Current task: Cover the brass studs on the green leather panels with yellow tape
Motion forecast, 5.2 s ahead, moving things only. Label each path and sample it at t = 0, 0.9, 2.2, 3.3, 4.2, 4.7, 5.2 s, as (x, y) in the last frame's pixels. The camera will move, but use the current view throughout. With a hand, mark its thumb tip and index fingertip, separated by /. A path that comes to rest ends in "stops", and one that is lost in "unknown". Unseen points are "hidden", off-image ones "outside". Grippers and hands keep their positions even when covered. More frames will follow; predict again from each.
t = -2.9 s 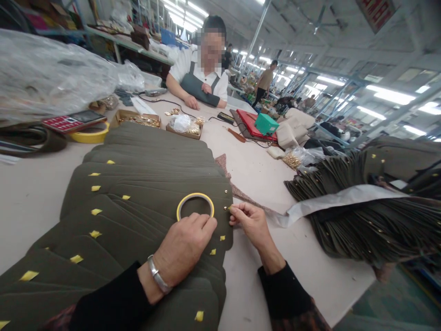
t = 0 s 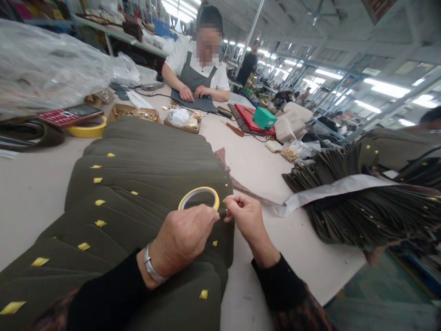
left hand: (213, 220)/(214, 225) (206, 228)/(212, 233) (212, 220)/(219, 198) (207, 219)/(210, 222) (204, 220)/(209, 224) (208, 219)/(210, 223) (211, 217)/(218, 195)
right hand: (226, 204)/(226, 207) (229, 211)/(224, 213) (228, 216)/(221, 211) (230, 195)/(229, 199) (227, 201)/(222, 202) (230, 208)/(226, 214) (221, 216)/(214, 211)

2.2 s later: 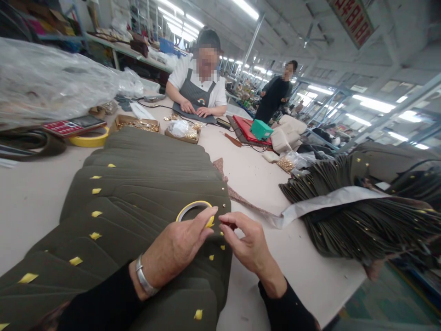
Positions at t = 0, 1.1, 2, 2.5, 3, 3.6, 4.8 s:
left hand: (209, 231)/(216, 208) (203, 230)/(207, 233) (201, 231)/(206, 235) (205, 230)/(207, 234) (207, 228)/(215, 206) (209, 226)/(209, 234) (207, 239)/(209, 243)
right hand: (225, 227)/(218, 222) (227, 205)/(226, 209) (224, 211)/(219, 212) (227, 219)/(223, 225) (218, 227)/(210, 221) (221, 227)/(216, 230) (225, 212)/(226, 204)

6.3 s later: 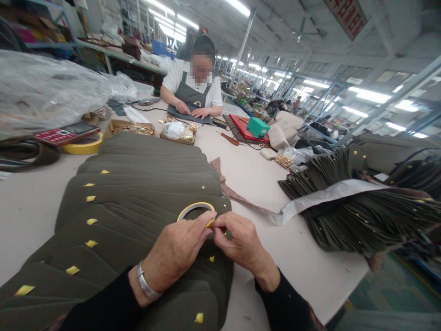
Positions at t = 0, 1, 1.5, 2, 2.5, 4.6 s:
thin yellow tape roll: (196, 216) (198, 211) (198, 213) (198, 211) (170, 196) outside
stack of green leather panels: (127, 257) (127, 257) (127, 257) (127, 257) (127, 257) outside
left hand: (209, 232)/(214, 216) (209, 234)/(211, 234) (208, 233)/(210, 234) (208, 233)/(210, 236) (184, 222)/(196, 215) unknown
right hand: (219, 227)/(212, 231) (225, 209)/(225, 213) (227, 206)/(226, 204) (225, 209)/(225, 216) (207, 207)/(201, 207) outside

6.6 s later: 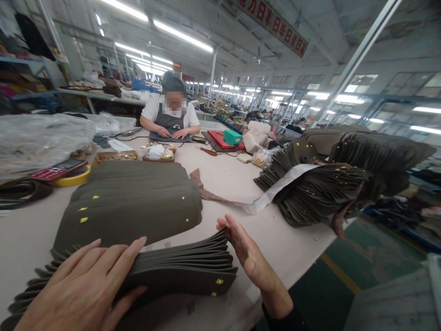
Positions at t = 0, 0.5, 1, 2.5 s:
stack of green leather panels: (141, 274) (197, 250) (261, 200) (265, 201)
right hand: (251, 267)/(227, 217) (210, 274)/(219, 241) (284, 216)/(276, 214) (289, 212)/(291, 218)

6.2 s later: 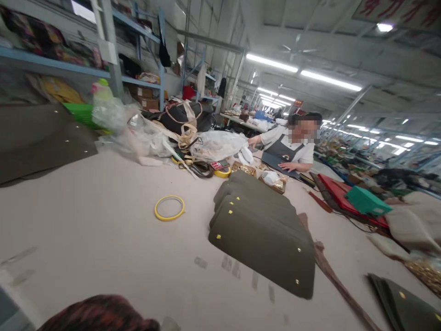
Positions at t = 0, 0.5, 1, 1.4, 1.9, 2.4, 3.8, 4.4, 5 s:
thin yellow tape roll: (170, 208) (170, 208) (196, 225) (240, 267) (241, 266) (264, 256) (262, 250) (270, 254) (274, 261)

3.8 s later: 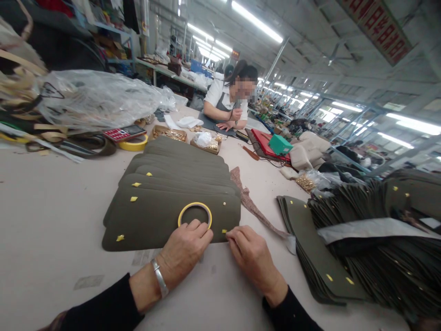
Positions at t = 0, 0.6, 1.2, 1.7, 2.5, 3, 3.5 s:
thin yellow tape roll: (195, 219) (198, 222) (198, 230) stops
left hand: (205, 242)/(205, 243) (211, 244)/(217, 240) (216, 250)/(223, 230) (215, 246)/(216, 254) (209, 252)/(209, 255) (208, 252)/(210, 256) (211, 244)/(220, 222)
right hand: (231, 237)/(226, 239) (226, 238)/(223, 249) (225, 249)/(215, 251) (225, 242)/(222, 248) (227, 222)/(224, 216) (225, 222)/(221, 224) (231, 242)/(224, 239)

